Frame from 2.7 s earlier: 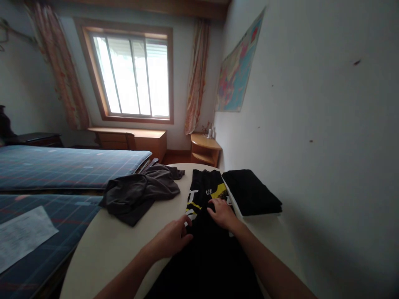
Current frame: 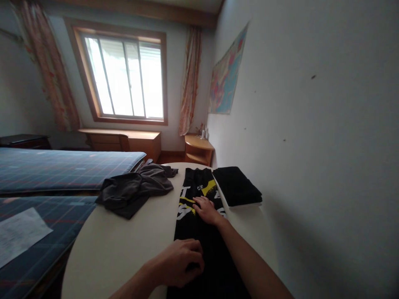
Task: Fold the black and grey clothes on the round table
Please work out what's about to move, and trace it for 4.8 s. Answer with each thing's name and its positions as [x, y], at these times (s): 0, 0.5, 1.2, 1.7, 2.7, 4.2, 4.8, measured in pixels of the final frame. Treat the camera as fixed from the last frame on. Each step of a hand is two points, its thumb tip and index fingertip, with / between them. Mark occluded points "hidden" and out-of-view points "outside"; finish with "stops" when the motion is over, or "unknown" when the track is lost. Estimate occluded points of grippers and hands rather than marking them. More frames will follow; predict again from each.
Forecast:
left hand: [198, 273]/[203, 277] [207, 275]/[211, 279] [215, 276]/[217, 275] [216, 284]/[216, 281] [203, 276]/[219, 273] [181, 226]/[185, 217] [178, 238]/[188, 227]
right hand: [193, 205]/[192, 199] [198, 207]/[197, 198] [209, 202]/[206, 201] [207, 200]/[208, 199] [195, 197]/[199, 195] [204, 239]/[203, 221] [194, 239]/[195, 219]

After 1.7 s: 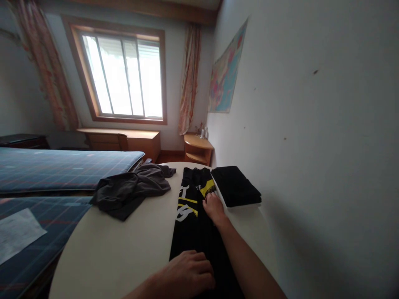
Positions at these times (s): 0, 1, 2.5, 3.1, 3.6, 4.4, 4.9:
black T-shirt with yellow and white print: [199, 226] [199, 227] [197, 228] [191, 222] [191, 225] [191, 228] [191, 224]
left hand: [212, 290]/[212, 287] [198, 281]/[216, 278] [177, 228]/[182, 218] [174, 240]/[184, 228] outside/[185, 290] outside/[179, 295] [169, 298]/[181, 274]
right hand: [205, 200]/[206, 199] [193, 198]/[197, 195] [201, 241]/[200, 222] [190, 241]/[192, 220] outside/[190, 280] outside/[188, 295] [200, 279]/[185, 259]

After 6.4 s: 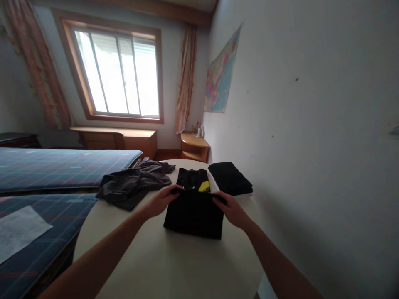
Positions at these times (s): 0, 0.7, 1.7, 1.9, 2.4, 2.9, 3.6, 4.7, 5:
black T-shirt with yellow and white print: [193, 208] [192, 200] [191, 208] [191, 208] [192, 210] [191, 206] [191, 197] [191, 231] [191, 230]
left hand: [179, 194]/[183, 191] [183, 194]/[182, 182] [181, 226]/[184, 211] [180, 213]/[180, 198] [180, 199]/[182, 194] [179, 187]/[182, 184] [185, 229]/[187, 219] [179, 207]/[182, 199] [178, 209]/[179, 204]
right hand: [213, 198]/[209, 196] [199, 202]/[198, 191] [199, 226]/[197, 210] [200, 220]/[197, 208] [201, 199]/[202, 197] [204, 189]/[201, 187] [197, 226]/[198, 218] [209, 208]/[206, 204] [207, 210]/[207, 206]

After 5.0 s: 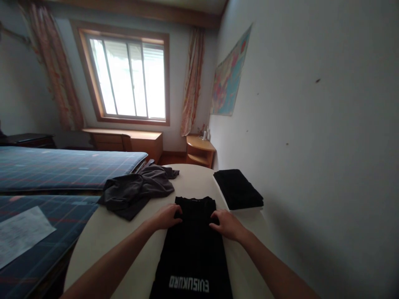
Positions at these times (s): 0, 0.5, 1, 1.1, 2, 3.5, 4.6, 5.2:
black T-shirt with yellow and white print: [193, 248] [194, 242] [194, 240] [194, 240] [193, 243] [194, 238] [193, 243] [196, 232]
left hand: [180, 221]/[181, 215] [182, 208]/[186, 205] [181, 196]/[185, 193] [180, 197]/[184, 193] [187, 209]/[187, 199] [179, 207]/[184, 201] [177, 203]/[180, 199] [185, 194]/[183, 194]
right hand: [212, 225]/[211, 220] [211, 213]/[210, 212] [209, 196]/[204, 194] [209, 198]/[205, 195] [198, 209]/[203, 200] [184, 262]/[178, 244] [213, 203]/[211, 200] [215, 194]/[216, 192]

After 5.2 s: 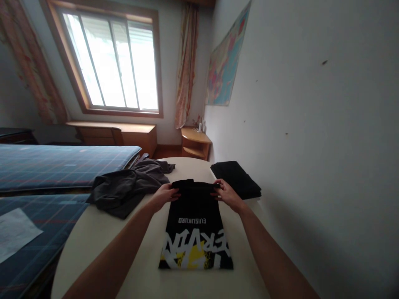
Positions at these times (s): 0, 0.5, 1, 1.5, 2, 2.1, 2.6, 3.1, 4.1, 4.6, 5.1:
left hand: [182, 189]/[180, 188] [179, 217]/[178, 208] [166, 246]/[172, 240] [166, 229]/[174, 222] [173, 209]/[178, 202] [172, 209]/[178, 204] [168, 206]/[172, 207] [171, 211]/[174, 211] [167, 208]/[173, 205] [170, 208]/[172, 205] [170, 210]/[173, 206]
right hand: [213, 187]/[214, 185] [226, 211]/[227, 206] [231, 246]/[229, 243] [232, 239]/[221, 219] [218, 211]/[213, 205] [218, 210]/[212, 203] [225, 206]/[216, 202] [207, 221]/[207, 220] [170, 247]/[164, 244] [169, 227]/[174, 219] [173, 223]/[175, 224]

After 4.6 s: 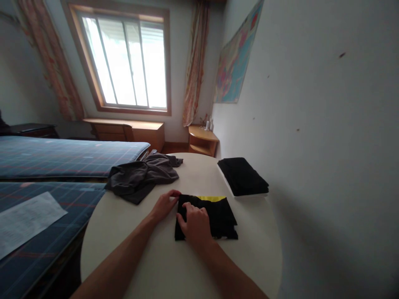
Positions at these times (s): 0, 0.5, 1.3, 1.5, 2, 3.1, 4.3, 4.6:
black T-shirt with yellow and white print: [206, 218] [206, 218] [205, 219] [203, 219] [202, 219] [212, 231] [244, 172] [244, 172]
left hand: [178, 197]/[180, 195] [179, 199]/[181, 196] [178, 195]/[182, 192] [185, 205]/[188, 195] [178, 205]/[182, 191] [180, 217]/[192, 218] [185, 212]/[189, 197] [185, 212]/[190, 201]
right hand: [178, 214]/[182, 207] [182, 209]/[183, 211] [188, 222]/[182, 220] [207, 201]/[205, 196] [206, 210]/[207, 196] [209, 207]/[214, 210] [244, 161]/[251, 158] [228, 167]/[235, 163]

